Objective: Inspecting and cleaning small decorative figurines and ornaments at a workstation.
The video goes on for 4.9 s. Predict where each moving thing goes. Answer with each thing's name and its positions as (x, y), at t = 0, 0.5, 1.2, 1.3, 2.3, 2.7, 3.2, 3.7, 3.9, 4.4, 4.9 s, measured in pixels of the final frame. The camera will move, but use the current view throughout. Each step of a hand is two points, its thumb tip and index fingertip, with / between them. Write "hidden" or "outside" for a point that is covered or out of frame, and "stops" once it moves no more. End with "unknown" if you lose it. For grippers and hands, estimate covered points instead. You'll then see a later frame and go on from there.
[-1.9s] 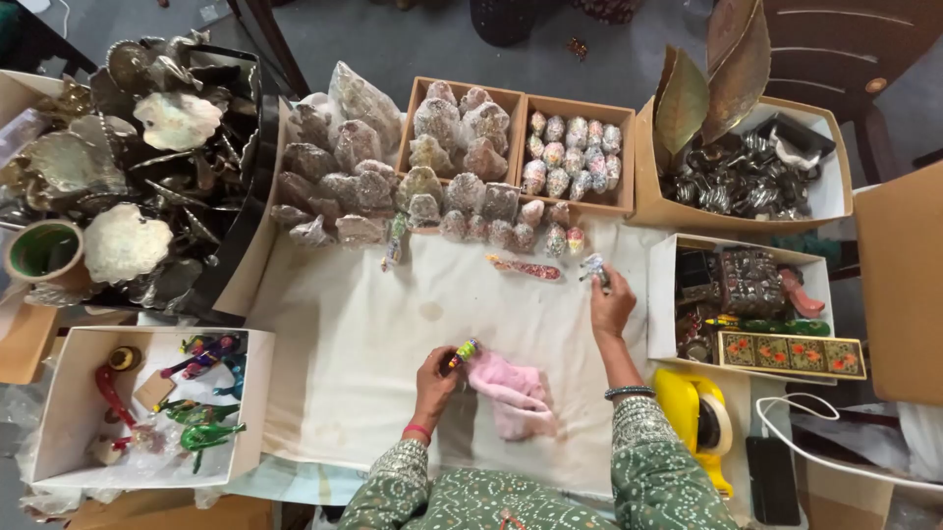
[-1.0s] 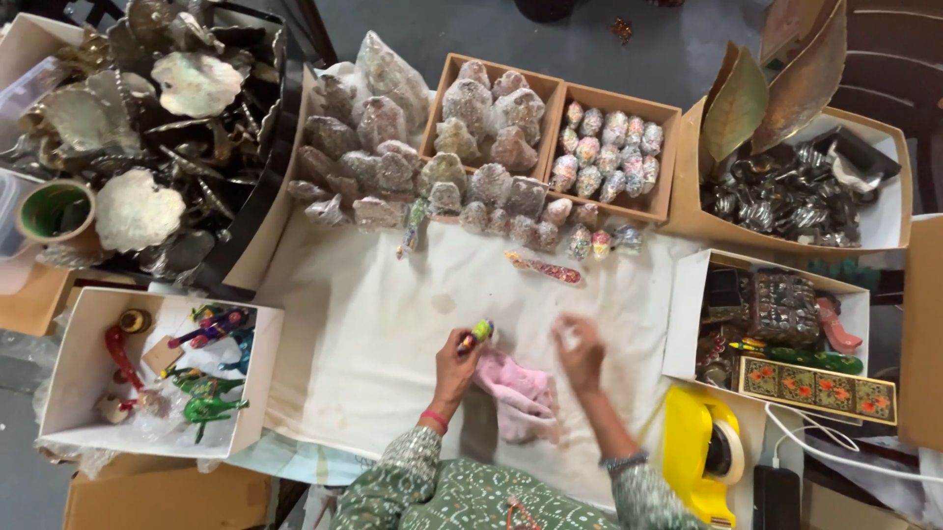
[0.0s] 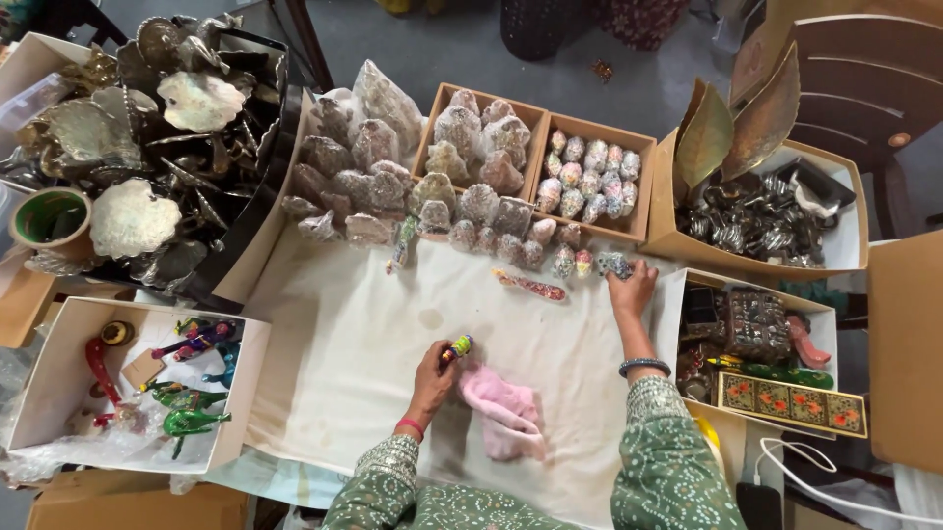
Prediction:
wrapped speckled oval figurine: (563, 262) (563, 262) (563, 262) (563, 262) (580, 280) (649, 275) (640, 270) stops
long wrapped red ornament: (530, 286) (530, 286) (530, 286) (530, 286) (530, 286) (530, 286) (530, 286) (531, 288) (539, 303) (551, 323) (587, 302)
right hand: (606, 272)/(629, 264) (605, 267)/(630, 255) (578, 274)/(587, 256) (584, 270)/(593, 254) (571, 287)/(584, 273) (646, 281)/(662, 271) (635, 294)/(651, 281) (512, 290)/(517, 270) (540, 303)/(539, 299) (514, 329)/(533, 335) (577, 336)/(594, 334)

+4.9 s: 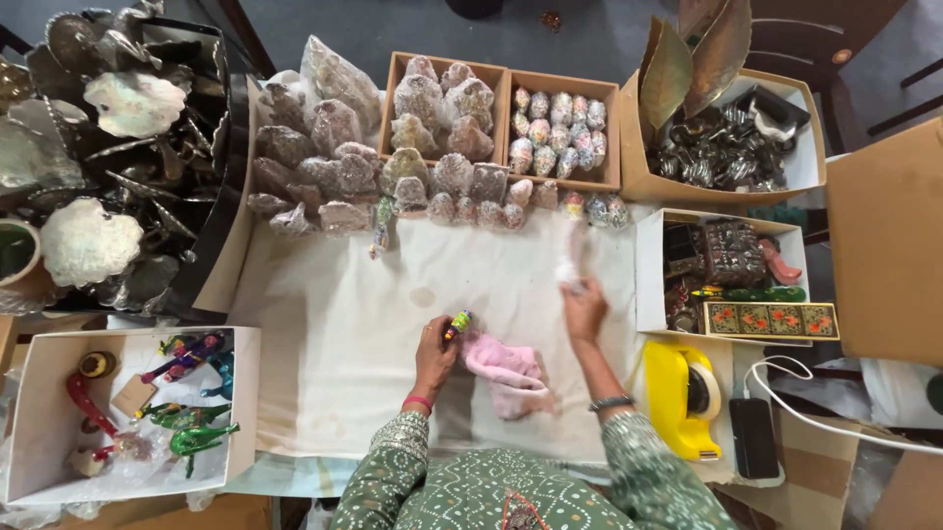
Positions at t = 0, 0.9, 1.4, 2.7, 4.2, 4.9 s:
green and red painted figurine: (457, 324) (458, 321) (460, 321) (501, 324) hidden (472, 304)
pink cloth: (507, 372) (507, 372) (507, 372) (505, 320) (476, 365) (492, 327)
long wrapped red ornament: (569, 250) (632, 230) (633, 235) (631, 245) stops
left hand: (460, 337)/(451, 319) (461, 335)/(455, 316) (463, 333)/(457, 317) (497, 334)/(498, 321) (457, 313)/(489, 320) (449, 300)/(483, 294)
right hand: (563, 285)/(580, 281) (620, 262)/(646, 249) (622, 267)/(653, 251) (516, 305)/(504, 308) (465, 358)/(480, 345) (492, 320)/(502, 305)

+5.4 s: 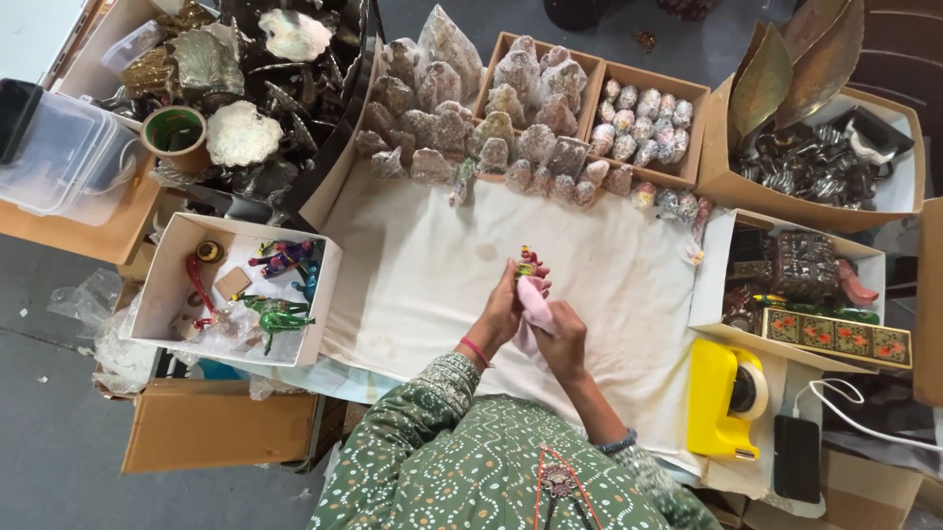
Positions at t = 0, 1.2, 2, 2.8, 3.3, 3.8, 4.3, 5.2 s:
green and red painted figurine: (526, 265) (511, 276) (517, 283) (532, 298) (512, 275) (519, 286) (540, 266) (539, 251)
pink cloth: (532, 311) (567, 312) (539, 326) (548, 278) (550, 344) (587, 346) stops
left hand: (509, 259)/(541, 265) (494, 260)/(508, 267) (503, 264)/(515, 267) (533, 277)/(541, 279) (514, 267)/(526, 261) (513, 273)/(524, 274) (449, 333)/(455, 332) (211, 333)/(209, 328)
right hand: (528, 317)/(534, 306) (562, 300)/(571, 288) (535, 316)/(542, 304) (539, 256)/(536, 267) (550, 334)/(560, 312) (508, 309)/(528, 265) (528, 276)/(544, 240) (527, 269)/(562, 231)

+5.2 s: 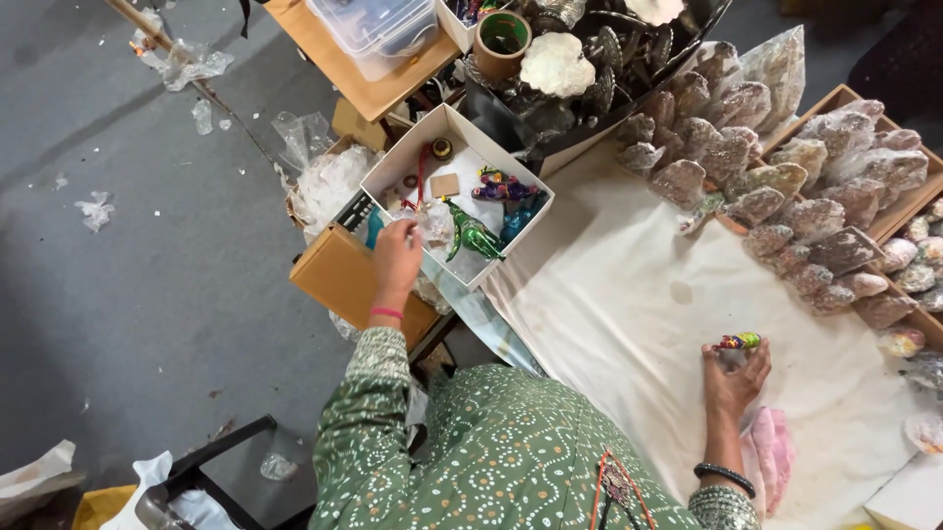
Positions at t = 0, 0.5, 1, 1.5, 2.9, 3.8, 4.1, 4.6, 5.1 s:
crumpled bubble wrap scrap: (432, 224) (436, 221) (414, 185) (396, 153) (444, 192) stops
clear plastic wrap sheet: hidden hidden hidden hidden hidden (628, 348) (643, 360) (658, 380) (728, 384)
left hand: (413, 226)/(412, 221) (437, 237)/(429, 219) (403, 166)/(402, 177) (393, 179)/(390, 150) (399, 276)/(401, 272) (619, 316)/(621, 323) (626, 316)/(631, 322) (645, 343)/(653, 346) (707, 398)/(711, 396)
right hand: (703, 348)/(769, 336) (692, 363)/(736, 358) (692, 366)/(724, 361) (691, 367)/(720, 363) (697, 367)/(724, 365) (649, 374)/(658, 362) (700, 406)/(702, 395) (651, 403)/(673, 395) (716, 415)/(715, 411)

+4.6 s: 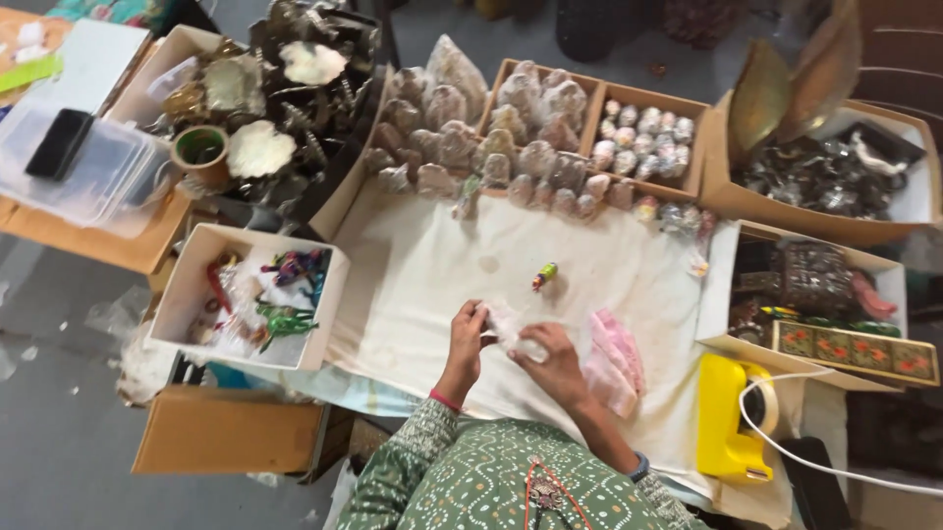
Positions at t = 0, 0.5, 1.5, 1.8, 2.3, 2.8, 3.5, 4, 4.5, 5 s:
clear plastic wrap sheet: (508, 331) (561, 300) (562, 320) (544, 324) (540, 339) (531, 333) (520, 343) (553, 306) (572, 319) (566, 329)
left hand: (485, 309)/(493, 307) (546, 321)/(553, 317) (528, 314)/(533, 327) (507, 310)/(515, 322) (530, 309)/(539, 316) (524, 305)/(525, 308) (516, 312)/(509, 303) (538, 334)/(537, 327) (534, 331)/(539, 336) (532, 342)/(531, 341)
right hand: (511, 353)/(522, 335) (571, 328)/(570, 325) (574, 325)/(572, 324) (566, 330)/(569, 328) (556, 342)/(554, 338) (553, 345)/(549, 348) (536, 347)/(533, 356) (570, 326)/(567, 321) (601, 320)/(597, 323) (590, 330)/(588, 336)

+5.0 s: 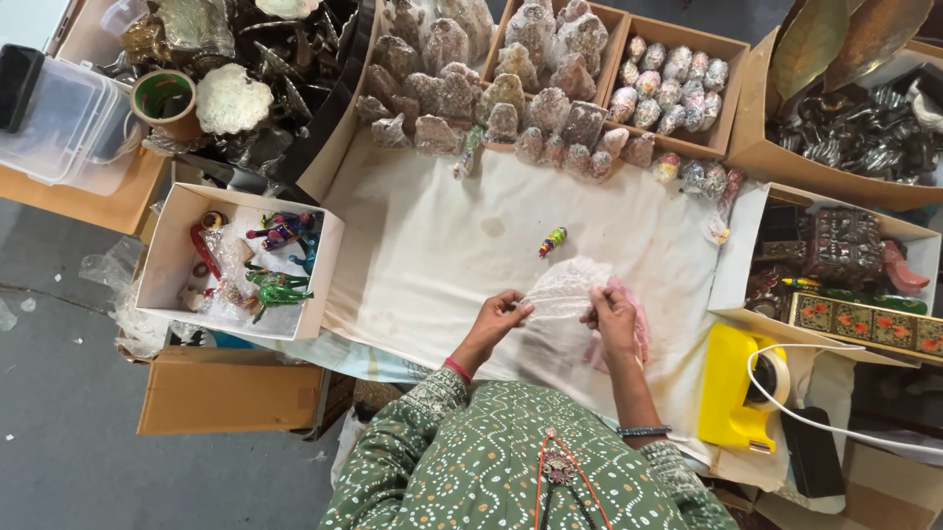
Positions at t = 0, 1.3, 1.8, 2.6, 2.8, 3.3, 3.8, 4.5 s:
clear plastic wrap sheet: (567, 290) (562, 233) (563, 234) (566, 231) (567, 234) (550, 230) (553, 235) (558, 249)
left hand: (531, 305)/(530, 304) (527, 238)/(527, 228) (544, 219)/(539, 213) (554, 240)/(552, 223) (551, 255)/(551, 234) (545, 253)/(546, 238) (541, 255)/(540, 249) (544, 266)/(560, 255)
right hand: (593, 289)/(591, 295) (570, 226)/(574, 229) (568, 226)/(570, 225) (578, 236)/(579, 235) (579, 242)/(591, 237) (557, 244)/(545, 224) (555, 241)/(548, 225) (558, 265)/(542, 267)

